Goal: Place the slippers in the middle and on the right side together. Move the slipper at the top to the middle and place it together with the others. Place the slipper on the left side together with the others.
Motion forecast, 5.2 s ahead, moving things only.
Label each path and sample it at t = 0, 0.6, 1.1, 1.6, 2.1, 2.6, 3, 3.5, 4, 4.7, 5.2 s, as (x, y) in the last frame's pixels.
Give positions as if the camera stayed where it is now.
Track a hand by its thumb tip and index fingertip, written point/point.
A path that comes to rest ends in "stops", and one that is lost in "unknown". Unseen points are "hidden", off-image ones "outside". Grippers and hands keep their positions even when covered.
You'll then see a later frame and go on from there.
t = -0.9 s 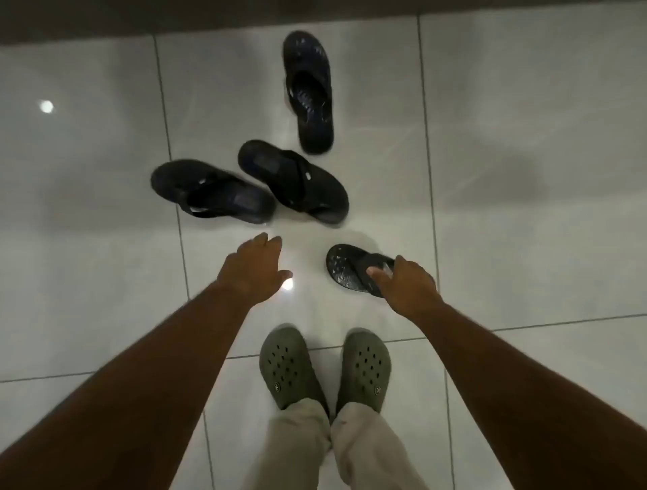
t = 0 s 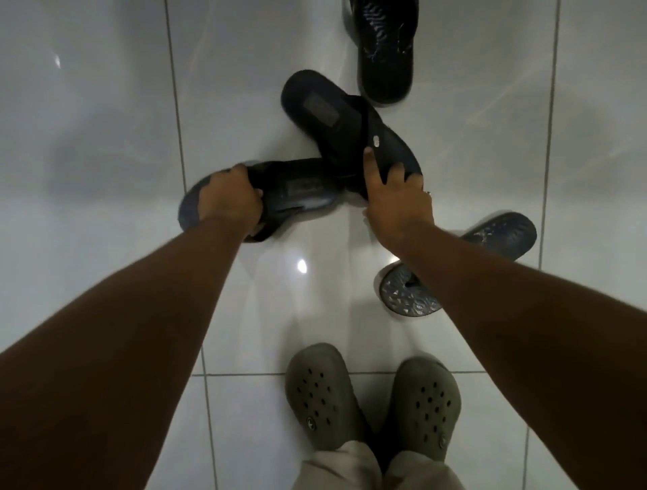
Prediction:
black flip-flop with metal stud: (263, 197) (241, 223) (220, 246) (234, 259) stops
black flip-flop with metal stud: (351, 136) (319, 199) (291, 231) (289, 238) stops
black flip-flop with white pattern: (460, 263) (460, 263) (460, 263) (460, 263) (485, 244) (498, 218) (492, 214) (476, 224) (472, 223) (600, 208) (595, 219)
black flip-flop with white pattern: (384, 30) (384, 30) (384, 30) (384, 30) outside (443, 97) (410, 195) (433, 223) (442, 235) (600, 216) (595, 215)
left hand: (260, 187)/(241, 174) (239, 223)/(224, 234) (220, 245)/(199, 260) (260, 189)/(208, 186) (410, 30)/outside (471, 99)/(431, 73) (420, 200)/(378, 181) (456, 246)/(427, 209) (455, 267)/(448, 254) (621, 248)/(585, 215) (595, 256)/(556, 195)
right hand: (369, 208)/(372, 150) (325, 265)/(322, 218) (300, 304)/(286, 248) (402, 278)/(442, 227) (453, 267)/(484, 224) (474, 237)/(506, 195) (486, 251)/(499, 204) (488, 261)/(489, 220) (487, 263)/(486, 232) (645, 249)/(640, 219) (618, 250)/outside

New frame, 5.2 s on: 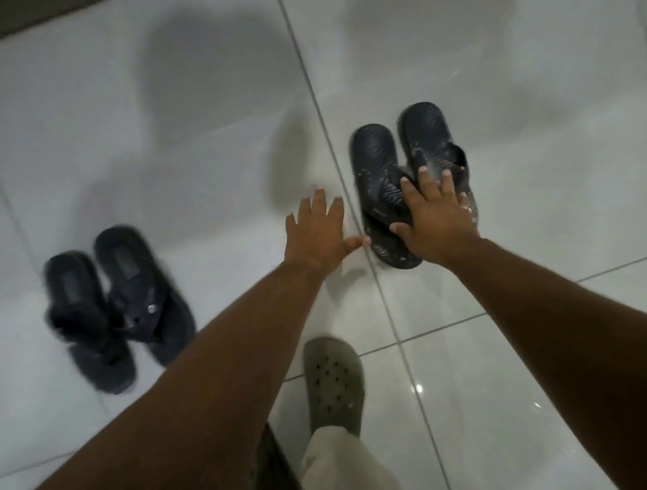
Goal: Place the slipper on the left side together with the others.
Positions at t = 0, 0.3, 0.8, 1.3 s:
black flip-flop with metal stud: (89, 321) (89, 321) (99, 317) (64, 327)
black flip-flop with metal stud: (145, 297) (145, 297) (152, 294) (128, 298)
left hand: (369, 237)/(336, 194) (157, 326)/(121, 284) (120, 343)/(99, 304) (80, 353)/(61, 316)
right hand: (393, 225)/(408, 176) (192, 310)/(199, 248) (141, 342)/(138, 303) (120, 354)/(107, 319)

